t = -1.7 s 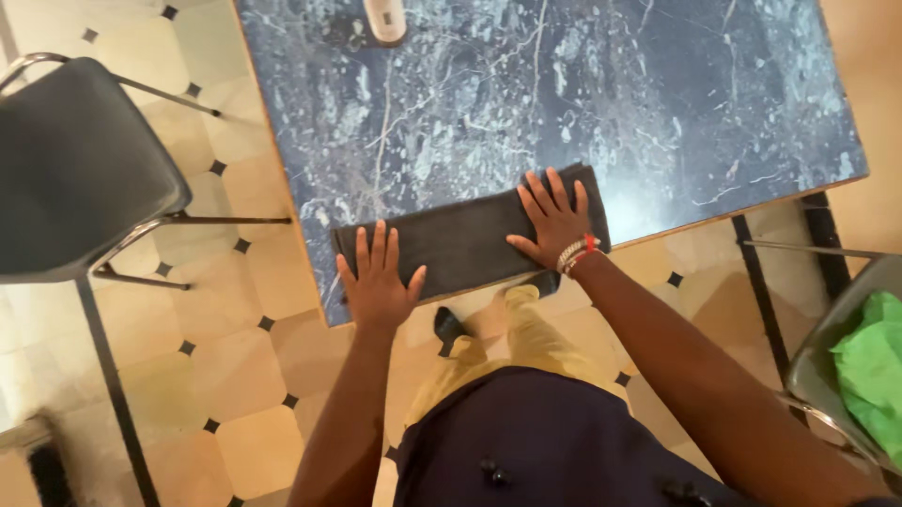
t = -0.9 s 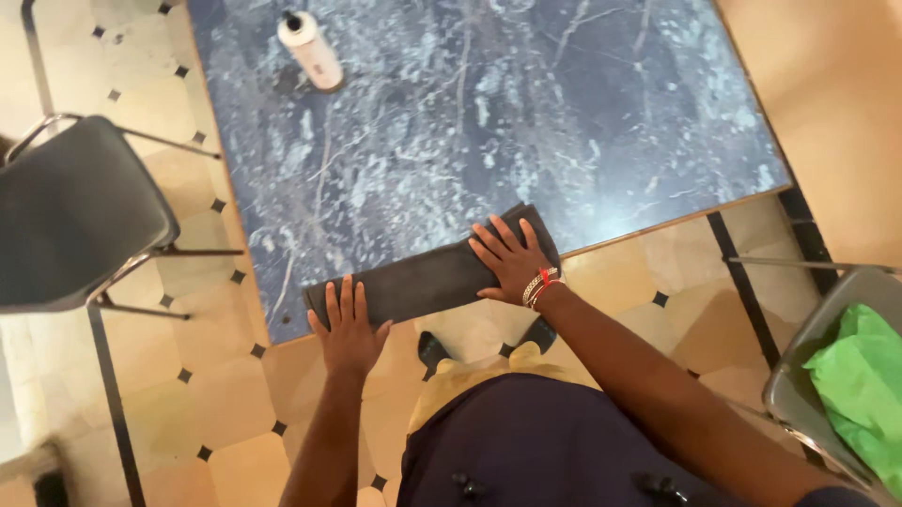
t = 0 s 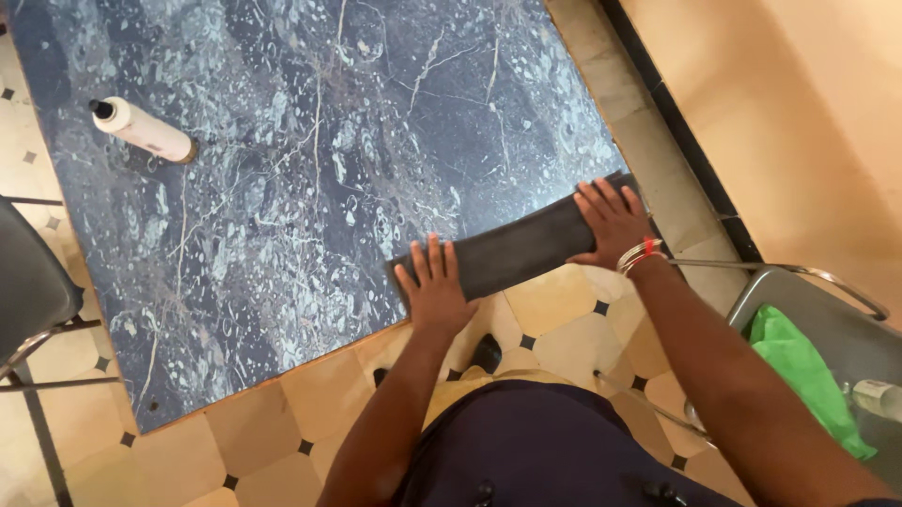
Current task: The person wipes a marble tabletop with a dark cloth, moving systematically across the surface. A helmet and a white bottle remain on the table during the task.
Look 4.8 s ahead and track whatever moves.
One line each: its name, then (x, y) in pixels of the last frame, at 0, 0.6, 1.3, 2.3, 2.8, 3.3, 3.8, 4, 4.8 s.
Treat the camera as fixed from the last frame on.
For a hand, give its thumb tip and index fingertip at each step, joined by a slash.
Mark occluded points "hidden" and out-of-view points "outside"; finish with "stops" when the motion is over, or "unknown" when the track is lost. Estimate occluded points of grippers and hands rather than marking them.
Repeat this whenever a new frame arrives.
dark folded cloth: (517, 249) (551, 211) (461, 239) (272, 326) (278, 324) (323, 325) (371, 333) (444, 309) (528, 281)
left hand: (478, 302)/(445, 242) (512, 268)/(520, 217) (431, 301)/(423, 246) (218, 369)/(206, 318) (225, 363)/(216, 314) (280, 367)/(266, 319) (343, 383)/(319, 331) (405, 355)/(390, 304) (526, 308)/(500, 260)
right hand: (567, 260)/(580, 194) (593, 218)/(589, 159) (506, 250)/(499, 183) (328, 345)/(308, 291) (335, 343)/(312, 291) (387, 334)/(364, 284) (437, 337)/(408, 290) (503, 317)/(480, 268) (597, 275)/(620, 244)

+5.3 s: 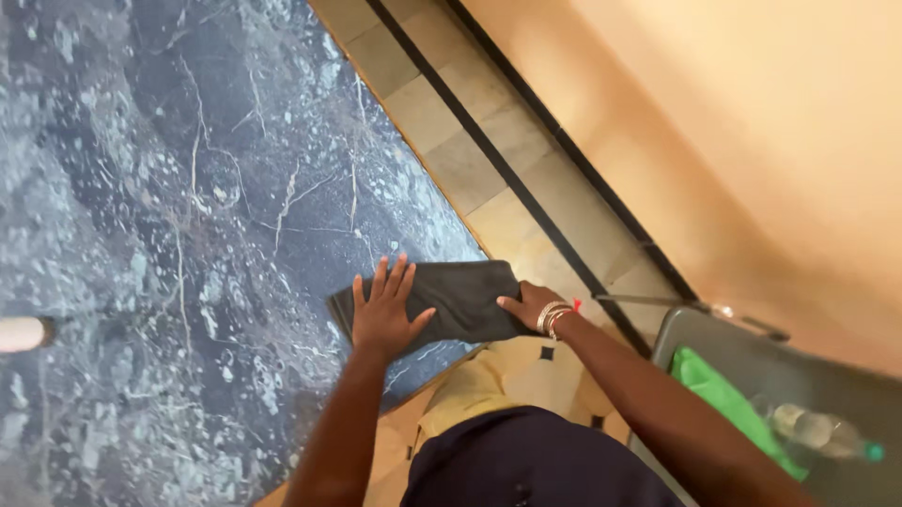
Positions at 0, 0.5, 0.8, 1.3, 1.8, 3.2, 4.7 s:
dark folded cloth: (434, 300) (440, 290) (446, 288) (401, 278) (375, 208) (388, 134) (407, 159)
left hand: (431, 306)/(408, 260) (439, 304)/(405, 265) (446, 318)/(399, 297) (418, 314)/(364, 318) (401, 222)/(340, 229) (431, 156)/(383, 180) (432, 157)/(389, 163)
right hand: (497, 297)/(522, 294) (498, 256)/(520, 236) (470, 245)/(479, 191) (399, 241)/(376, 196) (375, 167)/(349, 131) (385, 87)/(335, 77) (426, 155)/(393, 166)

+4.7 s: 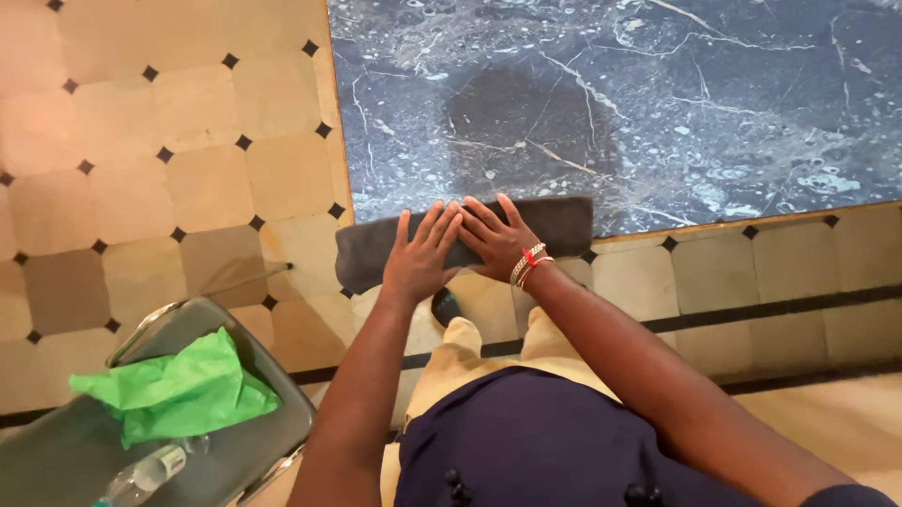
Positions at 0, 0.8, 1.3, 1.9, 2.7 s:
dark folded cloth: (464, 239) (642, 218) (658, 216) (532, 235) (484, 242)
left hand: (464, 270)/(459, 215) (629, 242)/(638, 187) (609, 235)/(631, 192) (491, 268)/(500, 212) (442, 275)/(439, 218)
right hand: (467, 264)/(457, 220) (664, 233)/(660, 195) (706, 232)/(688, 187) (585, 251)/(561, 210) (525, 261)/(500, 219)

